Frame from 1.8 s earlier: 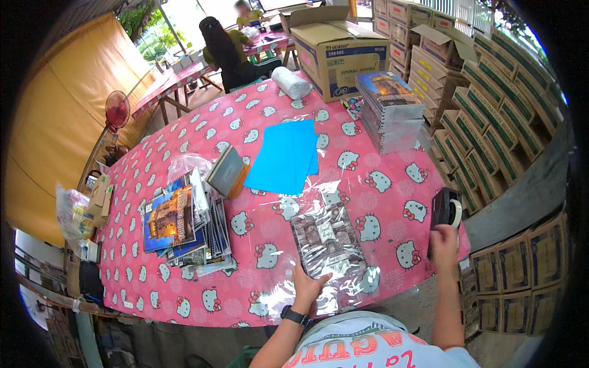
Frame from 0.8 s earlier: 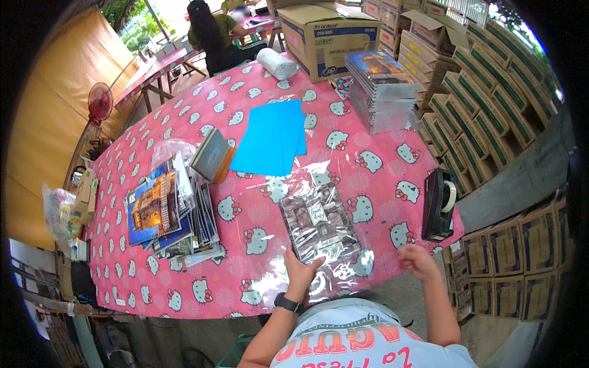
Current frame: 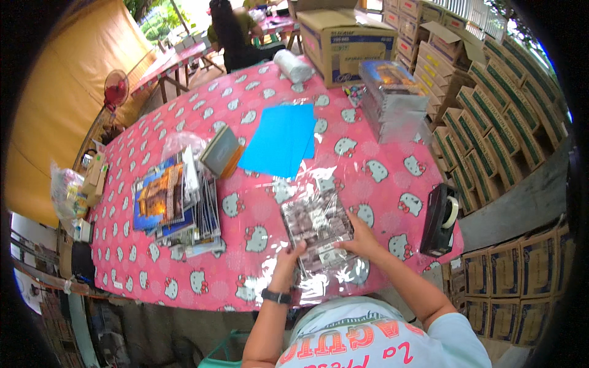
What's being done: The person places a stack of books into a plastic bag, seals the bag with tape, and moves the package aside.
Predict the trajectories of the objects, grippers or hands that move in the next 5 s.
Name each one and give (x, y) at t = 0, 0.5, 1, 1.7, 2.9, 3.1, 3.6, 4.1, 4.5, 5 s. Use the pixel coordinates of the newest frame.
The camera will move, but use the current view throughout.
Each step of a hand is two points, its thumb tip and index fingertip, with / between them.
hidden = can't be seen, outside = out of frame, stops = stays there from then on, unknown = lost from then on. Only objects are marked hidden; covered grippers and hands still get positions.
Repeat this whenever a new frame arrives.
plastic-wrapped bundle of spiral notebooks: (318, 228) (370, 122) (389, 67) stops
stack of spiral notebooks: (161, 195) (161, 195) (161, 195) (148, 207) (310, 245) (312, 248) (311, 238) (322, 230) (325, 226) (325, 221)
clear plastic wrapping sheet: hidden (314, 227) (314, 227) (314, 227) (314, 227) (314, 227) (314, 227) (326, 233) (330, 232) (327, 223)
left hand: (303, 244)/(299, 243) (331, 169)/(346, 141) (256, 238)/(231, 221) (196, 215)/(171, 190) (304, 271)/(284, 235) (307, 274)/(281, 240) (308, 263)/(290, 242) (310, 227)/(308, 227) (310, 223)/(304, 227) (366, 235)/(361, 232)
right hand: (335, 247)/(349, 210) (406, 133)/(394, 127) (404, 93)/(407, 75) (192, 180)/(200, 181) (333, 265)/(340, 222) (330, 268)/(339, 227) (328, 257)/(333, 227) (385, 213)/(388, 212) (392, 217)/(399, 210) (364, 227)/(366, 216)

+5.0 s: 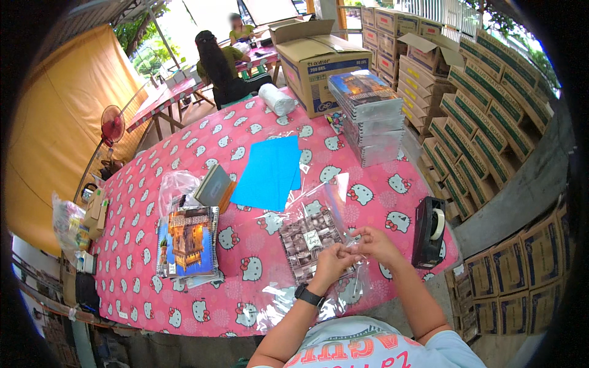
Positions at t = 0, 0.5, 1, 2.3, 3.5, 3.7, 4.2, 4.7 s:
clear plastic wrapping sheet: (322, 248) (324, 252) (324, 250) (314, 256) (315, 256) (317, 260) (310, 257) (307, 257)
left hand: (355, 256)/(351, 254) (354, 258)/(351, 259) (345, 258)/(342, 263) (311, 257)/(284, 247) (283, 258)/(291, 254) (286, 258)/(292, 254) (264, 261)/(260, 259) (313, 263)/(313, 248)
right hand: (352, 248)/(354, 238) (363, 239)/(367, 232) (381, 225)/(389, 220) (327, 261)/(331, 258) (333, 250)/(339, 239) (323, 257)/(327, 233) (321, 258)/(321, 233) (301, 247)/(313, 248)

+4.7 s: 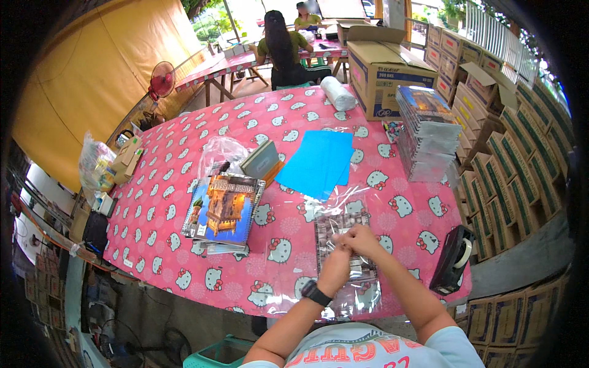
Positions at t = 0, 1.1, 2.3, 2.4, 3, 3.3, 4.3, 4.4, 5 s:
clear plastic wrapping sheet: (333, 253) (345, 251) (348, 257) (346, 257) (349, 257) (347, 253) (351, 251) stops
left hand: (344, 260)/(349, 245) (333, 262)/(330, 237) (343, 261)/(345, 234) (343, 261)/(345, 234) (351, 265)/(351, 234) (361, 275)/(355, 240) (335, 216)/(334, 218) (333, 213)/(330, 211) (333, 210)/(328, 209)
right hand: (337, 241)/(347, 245) (350, 274)/(351, 234) (452, 294)/(465, 290) (445, 299)/(455, 296) (355, 259)/(372, 249) (376, 264)/(384, 260) (356, 211)/(357, 216) stops

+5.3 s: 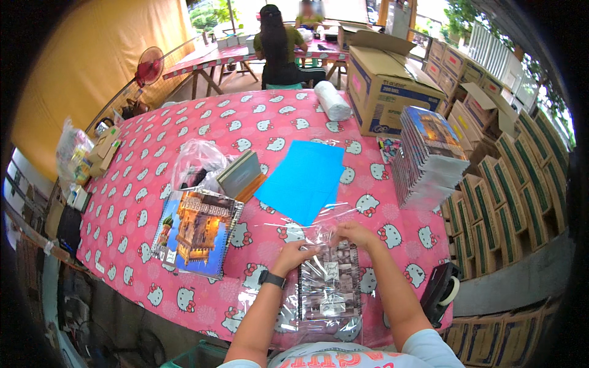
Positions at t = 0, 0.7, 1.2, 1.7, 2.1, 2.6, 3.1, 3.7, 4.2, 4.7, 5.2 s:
stack of spiral notebooks: (329, 280) (332, 280) (331, 280) (330, 279) (332, 279) (329, 280) (336, 280) (335, 280) (334, 283) (325, 274) (330, 249)
clear plastic wrapping sheet: (329, 279) (332, 280) (332, 282) (330, 279) (332, 281) (329, 287) (333, 293) (332, 293) (333, 293) (324, 285) (330, 245)
left hand: (318, 250)/(313, 245) (318, 249)/(311, 247) (314, 241)/(308, 240) (319, 248)/(317, 242) (320, 250)/(307, 246) (323, 255)/(315, 236) (326, 264)/(325, 248) (324, 263)/(324, 250) (330, 262)/(329, 252) (304, 275)/(302, 266) (323, 279)/(303, 237)
right hand: (335, 231)/(332, 233) (348, 241)/(346, 243) (329, 245)/(330, 242) (326, 231)/(331, 225) (331, 241)/(330, 237) (324, 266)/(327, 257) (437, 313)/(436, 316) (391, 313)/(389, 316) (334, 247)/(352, 243) (355, 292)/(359, 281) (344, 268)/(366, 223)

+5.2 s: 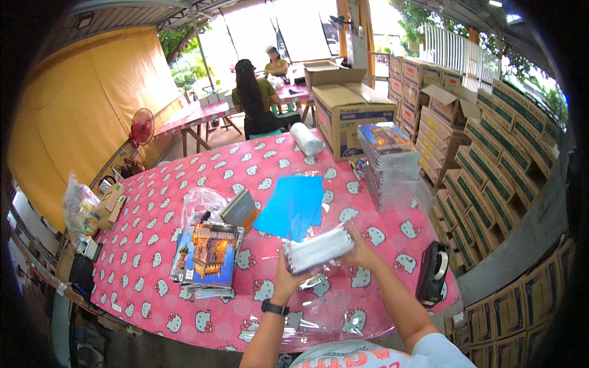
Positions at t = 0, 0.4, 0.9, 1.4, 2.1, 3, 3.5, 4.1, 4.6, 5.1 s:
stack of spiral notebooks: (318, 251) (320, 280) (320, 281) (318, 286) (314, 285) (331, 282) (331, 282) (325, 282) stops
clear plastic wrapping sheet: (318, 248) (320, 276) (320, 281) (318, 284) (311, 284) (331, 282) (331, 283) (325, 282) stops
left hand: (317, 275)/(295, 246) (315, 296)/(288, 260) (311, 305)/(304, 300) (308, 316)/(304, 283) (276, 272)/(276, 256) (305, 326)/(325, 290) (314, 318)/(332, 287) (312, 311)/(326, 280) (295, 265)/(288, 253) (324, 278)/(320, 271)
right hand: (335, 266)/(345, 226) (335, 297)/(343, 258) (347, 299)/(338, 278) (350, 309)/(325, 289) (353, 314)/(324, 293) (442, 290)/(442, 294) (410, 308)/(409, 312) (352, 278)/(366, 262) (335, 253)/(332, 238) (331, 295)/(321, 265)

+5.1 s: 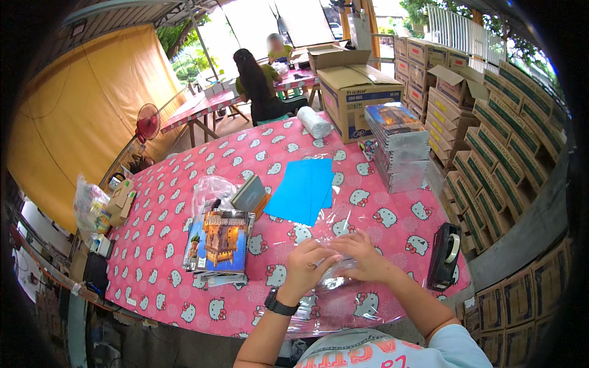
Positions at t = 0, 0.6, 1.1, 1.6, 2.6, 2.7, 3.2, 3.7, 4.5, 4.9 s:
stack of spiral notebooks: (333, 267) (329, 272) (329, 258) (334, 263) (335, 268) (336, 268) (333, 264) (342, 260) (392, 108) (390, 111)
clear plastic wrapping sheet: (333, 264) (329, 271) (329, 255) (334, 269) (335, 271) (336, 271) (333, 268) (342, 262) (394, 110) (392, 112)
left hand: (334, 260)/(330, 252) (320, 272)/(321, 266) (324, 247)/(319, 243) (331, 296)/(329, 294) (327, 297)/(307, 280) (328, 298)/(309, 280) (333, 296)/(311, 279) (332, 270)/(329, 264) (345, 283)/(341, 263) (327, 288)/(320, 268)
right hand: (342, 278)/(331, 247) (343, 266)/(342, 261) (334, 249)/(339, 239) (340, 295)/(343, 292) (451, 284)/(452, 289) (443, 294)/(441, 298) (340, 296)/(347, 287) (364, 260)/(367, 251) (407, 104)/(407, 117) (373, 259)/(376, 245)

